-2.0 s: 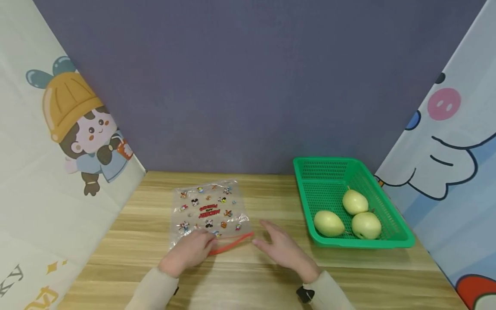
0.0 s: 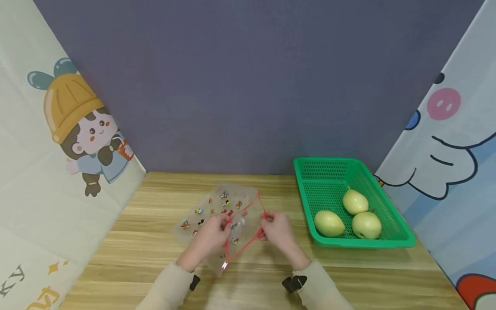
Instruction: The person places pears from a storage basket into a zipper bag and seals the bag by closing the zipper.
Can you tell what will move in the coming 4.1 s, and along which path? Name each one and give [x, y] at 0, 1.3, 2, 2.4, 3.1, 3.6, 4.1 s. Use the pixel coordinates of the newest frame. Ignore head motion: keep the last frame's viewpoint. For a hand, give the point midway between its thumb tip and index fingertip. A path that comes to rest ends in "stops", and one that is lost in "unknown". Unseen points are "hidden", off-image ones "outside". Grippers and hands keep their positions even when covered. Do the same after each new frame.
clear printed zipper bag: [223, 226] [243, 221] [244, 222] [238, 226] [231, 227] stops
left hand: [233, 229] [232, 218] [238, 213] [240, 210] stops
right hand: [262, 221] [285, 210] [287, 210] [277, 212] [288, 209] [308, 202] [318, 204]

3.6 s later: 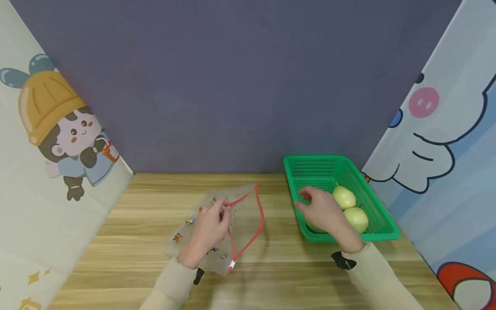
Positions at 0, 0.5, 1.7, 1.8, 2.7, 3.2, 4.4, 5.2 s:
yellow pear: [315, 226] [315, 226] [317, 220] [317, 219] [315, 203] [316, 200] [288, 206] [263, 211]
right hand: [299, 200] [308, 201] [314, 217] [313, 218] [314, 201] [316, 194] [288, 199] [262, 205]

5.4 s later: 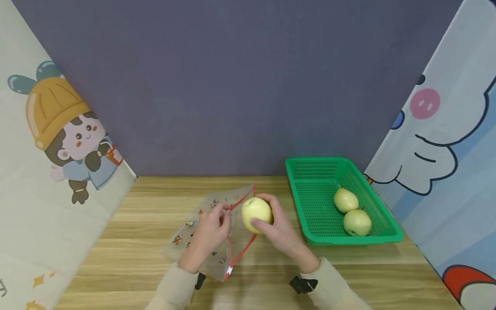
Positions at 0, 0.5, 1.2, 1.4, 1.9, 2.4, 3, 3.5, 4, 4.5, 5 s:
yellow pear: [257, 215] [251, 220] [249, 228] [249, 229] [249, 228] [249, 229] [230, 236] stops
right hand: [255, 210] [247, 218] [245, 229] [245, 229] [245, 228] [246, 231] [247, 228] [254, 221] [264, 212] [286, 206] [307, 204]

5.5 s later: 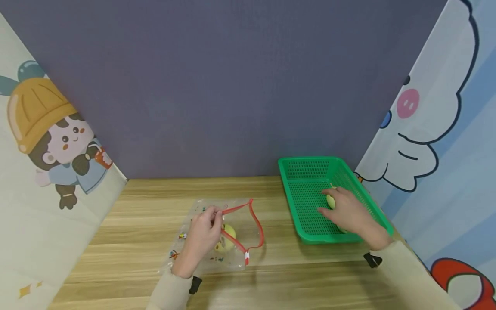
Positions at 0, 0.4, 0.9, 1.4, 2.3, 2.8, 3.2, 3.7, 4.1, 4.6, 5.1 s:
yellow pear: [350, 221] [350, 221] [350, 221] [348, 221] [345, 214] [341, 204] [331, 203] [310, 209] [295, 216] [280, 228] [263, 230]
right hand: [322, 202] [335, 202] [343, 205] [344, 213] [340, 212] [340, 194] [333, 193] [307, 201] [291, 210] [275, 224] [258, 228]

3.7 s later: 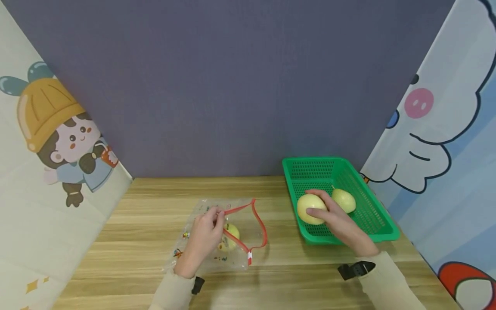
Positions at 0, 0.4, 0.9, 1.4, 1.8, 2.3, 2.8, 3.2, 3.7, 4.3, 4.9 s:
yellow pear: [312, 209] [296, 217] [280, 229] [264, 230] [254, 229] [248, 232] [245, 243] stops
right hand: [310, 202] [293, 211] [277, 224] [259, 228] [248, 226] [241, 228] [243, 235] [246, 234] [262, 212] [292, 184] [315, 173]

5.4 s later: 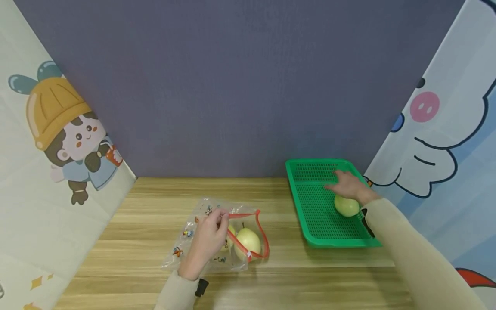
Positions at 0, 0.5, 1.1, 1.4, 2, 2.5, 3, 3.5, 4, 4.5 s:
yellow pear: [347, 205] [347, 205] [345, 206] [344, 205] [339, 195] [332, 181] [331, 175] [315, 187] [298, 206] [280, 227]
right hand: [332, 180] [338, 192] [337, 205] [338, 205] [335, 193] [330, 174] [330, 167] [310, 182] [295, 202] [278, 223]

